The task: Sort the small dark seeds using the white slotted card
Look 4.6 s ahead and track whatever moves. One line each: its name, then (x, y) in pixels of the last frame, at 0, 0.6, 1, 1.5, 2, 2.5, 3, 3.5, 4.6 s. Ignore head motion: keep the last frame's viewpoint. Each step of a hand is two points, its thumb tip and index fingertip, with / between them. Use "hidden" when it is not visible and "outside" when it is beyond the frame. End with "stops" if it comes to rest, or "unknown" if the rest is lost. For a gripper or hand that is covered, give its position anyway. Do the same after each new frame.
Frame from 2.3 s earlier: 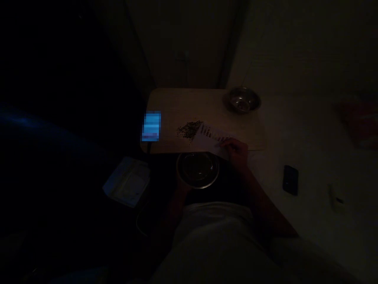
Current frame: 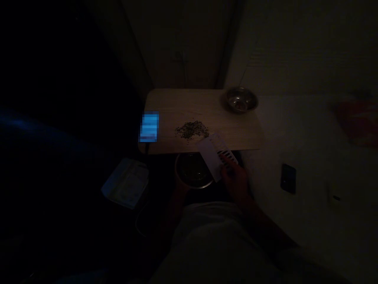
white slotted card: (216, 156) (224, 153) (228, 152) (233, 147) (235, 143) (231, 141) (229, 144) (221, 144) (218, 143)
left hand: (179, 162)/(189, 156) (181, 164)/(180, 159) stops
right hand: (222, 166)/(220, 156) (235, 162)/(233, 152) (241, 158)/(237, 149) (244, 154)/(241, 145) (247, 150)/(244, 141) (243, 147)/(238, 139) (240, 150)/(236, 142) (228, 152)/(224, 143) (229, 150)/(224, 143)

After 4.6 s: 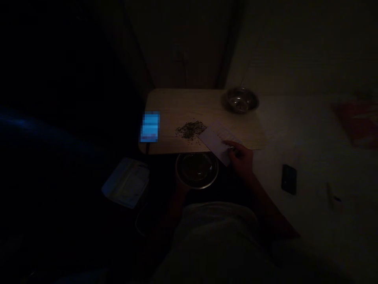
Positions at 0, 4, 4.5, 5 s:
white slotted card: (218, 143) (219, 147) (226, 145) (234, 146)
right hand: (229, 150)/(224, 142) (231, 157)/(225, 149) (237, 153)/(233, 145) (244, 153)/(240, 145)

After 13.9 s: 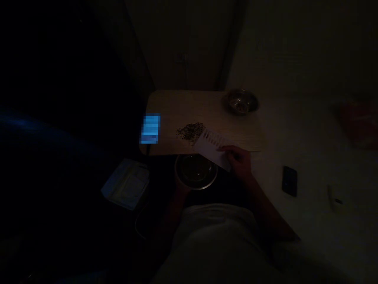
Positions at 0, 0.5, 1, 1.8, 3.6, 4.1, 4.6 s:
white slotted card: (213, 148) (212, 150) (214, 150) (212, 152) (222, 152) (232, 147) (231, 146)
right hand: (227, 153)/(220, 150) (227, 154)/(220, 152) (229, 155)/(222, 152) (224, 157)/(218, 151) (232, 160)/(229, 153) (241, 154)/(239, 146) (239, 153)/(236, 146)

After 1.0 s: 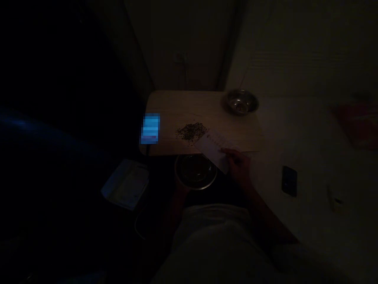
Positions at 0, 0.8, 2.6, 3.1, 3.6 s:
white slotted card: (213, 151) (211, 153) (222, 153) (231, 147) (230, 146)
right hand: (228, 156)/(222, 152) (223, 158)/(217, 152) (232, 160)/(228, 153) (241, 154)/(238, 146) (238, 153)/(235, 146)

